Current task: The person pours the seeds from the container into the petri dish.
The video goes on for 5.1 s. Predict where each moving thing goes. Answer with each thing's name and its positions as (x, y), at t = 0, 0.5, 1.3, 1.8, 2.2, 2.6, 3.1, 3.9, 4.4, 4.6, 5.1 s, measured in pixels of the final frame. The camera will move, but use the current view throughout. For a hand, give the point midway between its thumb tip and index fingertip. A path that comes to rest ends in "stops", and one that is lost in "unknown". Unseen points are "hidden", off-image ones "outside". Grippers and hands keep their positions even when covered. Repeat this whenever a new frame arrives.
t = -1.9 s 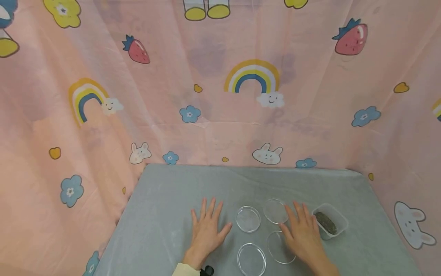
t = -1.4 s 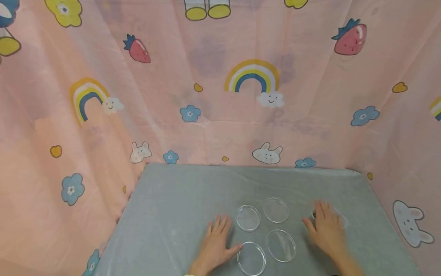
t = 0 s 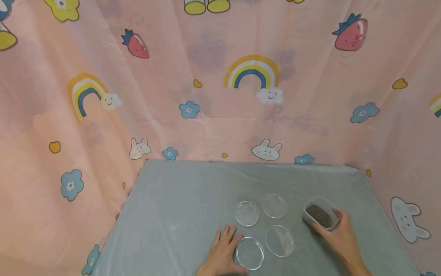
clear plastic seed container: (320, 215) (300, 216) (267, 235) (263, 239) (261, 241) (260, 242) (259, 241) (260, 241) (260, 241) (260, 241) (264, 237)
right hand: (329, 215) (309, 217) (277, 233) (272, 235) (269, 238) (266, 240) (266, 240) (265, 239) (265, 239) (266, 239) (274, 234)

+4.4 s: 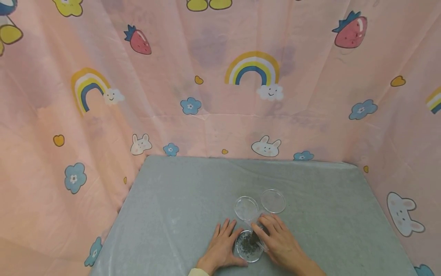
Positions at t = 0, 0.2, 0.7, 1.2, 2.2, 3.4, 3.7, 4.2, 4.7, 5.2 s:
clear plastic seed container: (259, 235) (259, 235) (264, 231) (300, 210) (327, 214) stops
right hand: (265, 233) (265, 233) (273, 228) (308, 210) (341, 213) (281, 232) (282, 234) (281, 235) (277, 236) (274, 233)

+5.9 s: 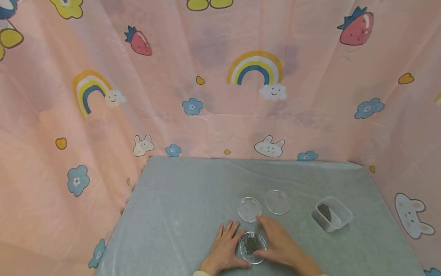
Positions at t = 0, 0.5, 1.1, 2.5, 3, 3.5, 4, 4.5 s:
clear petri dish lid: (259, 236) (259, 244) (254, 246) stops
right hand: (261, 234) (257, 244) (259, 237) (329, 213) (341, 215) (341, 216) (340, 217) (333, 215)

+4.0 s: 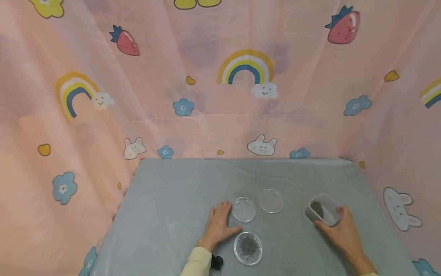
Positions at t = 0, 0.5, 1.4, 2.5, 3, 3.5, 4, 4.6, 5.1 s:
clear plastic seed container: (324, 210) (317, 209) (273, 202) (255, 200) (255, 196) stops
right hand: (332, 213) (325, 211) (284, 201) (262, 197) (261, 195) stops

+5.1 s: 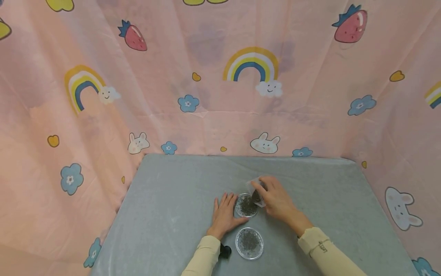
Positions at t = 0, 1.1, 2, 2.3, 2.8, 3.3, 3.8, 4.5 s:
clear plastic seed container: (259, 192) (315, 197) (319, 200) stops
right hand: (265, 189) (323, 197) (312, 190) (289, 192) (282, 199) (279, 200) (278, 198) (274, 199)

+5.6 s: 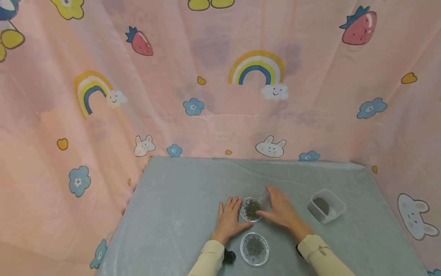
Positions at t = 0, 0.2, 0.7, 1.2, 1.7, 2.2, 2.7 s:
clear petri dish lid: (264, 201) (259, 201) (255, 206) (253, 208) stops
right hand: (267, 198) (263, 199) (258, 203) (255, 204) (256, 201) (255, 202) (261, 208)

